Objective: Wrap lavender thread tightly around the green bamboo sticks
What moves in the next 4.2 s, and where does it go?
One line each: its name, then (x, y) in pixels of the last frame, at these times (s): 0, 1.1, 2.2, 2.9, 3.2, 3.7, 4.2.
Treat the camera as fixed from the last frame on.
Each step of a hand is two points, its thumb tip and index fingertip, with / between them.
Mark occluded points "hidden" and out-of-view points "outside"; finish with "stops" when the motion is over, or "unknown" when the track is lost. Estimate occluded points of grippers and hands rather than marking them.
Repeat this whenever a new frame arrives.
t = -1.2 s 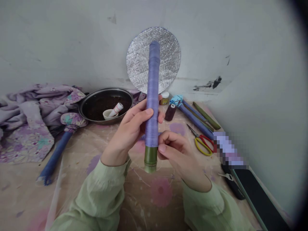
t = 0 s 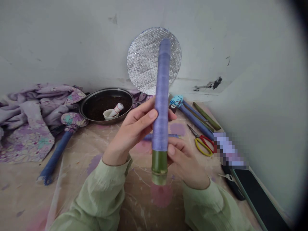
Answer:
green bamboo stick wrapped in lavender thread: (162, 110) (159, 113) (159, 114) (159, 111) (158, 110) (158, 110) (146, 108)
left hand: (160, 111)/(175, 99) (163, 143)/(175, 103) (156, 130)/(176, 106) (159, 130)/(178, 111) (161, 136)/(179, 112) (165, 149)/(178, 112) (162, 117)/(139, 81)

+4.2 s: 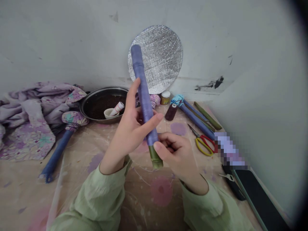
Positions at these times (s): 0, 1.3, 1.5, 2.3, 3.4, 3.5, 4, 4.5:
green bamboo stick wrapped in lavender thread: (146, 107) (148, 109) (150, 108) (150, 107) (145, 111) (147, 110) (152, 106) (150, 103)
left hand: (163, 116)/(140, 79) (158, 116)/(144, 79) (157, 115)/(146, 78) (160, 107)/(156, 97) (155, 97)/(157, 103) (154, 97)/(160, 101) (162, 112)/(162, 105) (157, 112)/(159, 107)
right hand: (151, 144)/(156, 150) (150, 150)/(155, 154) (151, 151)/(157, 155) (149, 148)/(156, 154) (154, 146)/(156, 167) (154, 145)/(153, 164) (143, 144)/(149, 146) (152, 143)/(155, 148)

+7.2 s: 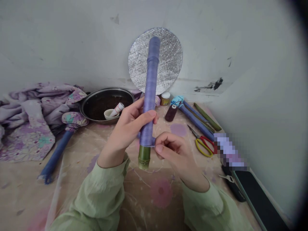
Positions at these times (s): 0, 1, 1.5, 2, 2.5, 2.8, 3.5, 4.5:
green bamboo stick wrapped in lavender thread: (150, 103) (150, 104) (151, 103) (153, 94) (149, 106) (149, 106) (142, 106) (140, 119)
left hand: (158, 112)/(162, 105) (157, 108)/(168, 99) (156, 106)/(167, 99) (161, 112)/(167, 102) (158, 109)/(157, 103) (154, 108)/(159, 101) (156, 103)/(158, 99) (134, 107)/(135, 109)
right hand: (151, 147)/(157, 151) (150, 149)/(155, 154) (148, 151)/(147, 155) (144, 149)/(145, 151) (142, 145)/(146, 150) (146, 148)/(152, 153) (145, 146)/(149, 150) (150, 137)/(154, 140)

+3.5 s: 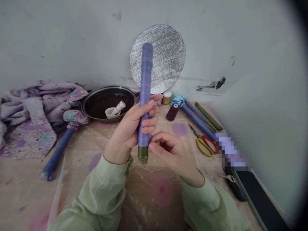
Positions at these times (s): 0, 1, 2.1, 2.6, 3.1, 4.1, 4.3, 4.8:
green bamboo stick wrapped in lavender thread: (145, 104) (142, 118) (126, 87) (137, 89) (138, 91) (145, 114) (144, 113) (119, 103)
left hand: (159, 101)/(161, 98) (136, 106)/(137, 108) (147, 98)/(143, 99) (151, 96)/(148, 98) (154, 96)/(149, 99) (143, 97)/(147, 100) (136, 101)/(140, 104) (127, 95)/(127, 102)
right hand: (147, 144)/(151, 149) (153, 136)/(156, 138) (155, 134)/(152, 138) (157, 136)/(156, 141) (155, 135)/(156, 140) (157, 130)/(159, 138) (157, 128)/(157, 136) (154, 131)/(149, 129)

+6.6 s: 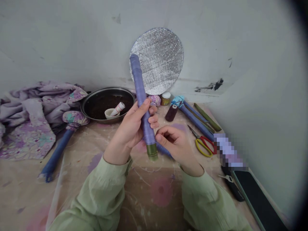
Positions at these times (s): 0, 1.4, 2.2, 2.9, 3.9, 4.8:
green bamboo stick wrapped in lavender thread: (143, 107) (148, 104) (166, 102) (172, 115) (168, 94) (159, 99)
left hand: (150, 98)/(150, 103) (150, 100)/(152, 94) (173, 147)/(183, 106) (180, 151)/(189, 110) (177, 126)/(164, 89) (167, 112)/(170, 104)
right hand: (153, 135)/(157, 140) (161, 132)/(161, 149) (183, 139)/(172, 156) (191, 133)/(174, 149) (162, 146)/(173, 159) (161, 148)/(167, 156)

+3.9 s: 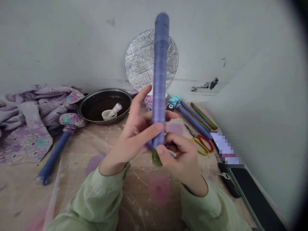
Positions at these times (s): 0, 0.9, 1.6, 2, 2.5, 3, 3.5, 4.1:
green bamboo stick wrapped in lavender thread: (159, 94) (150, 99) (146, 101) (148, 101) (146, 99) (146, 101) (146, 99) (142, 99)
left hand: (168, 125)/(155, 90) (158, 111)/(162, 104) (155, 107)/(161, 103) (156, 107)/(161, 107) (156, 107)/(161, 106) (154, 106)/(160, 100) (153, 106)/(161, 99) (149, 103)/(158, 97)
right hand: (156, 145)/(166, 157) (155, 147)/(160, 155) (150, 145)/(159, 153) (153, 144)/(161, 152) (151, 144)/(164, 151) (156, 145)/(161, 154) (156, 143)/(160, 152) (156, 144)/(157, 152)

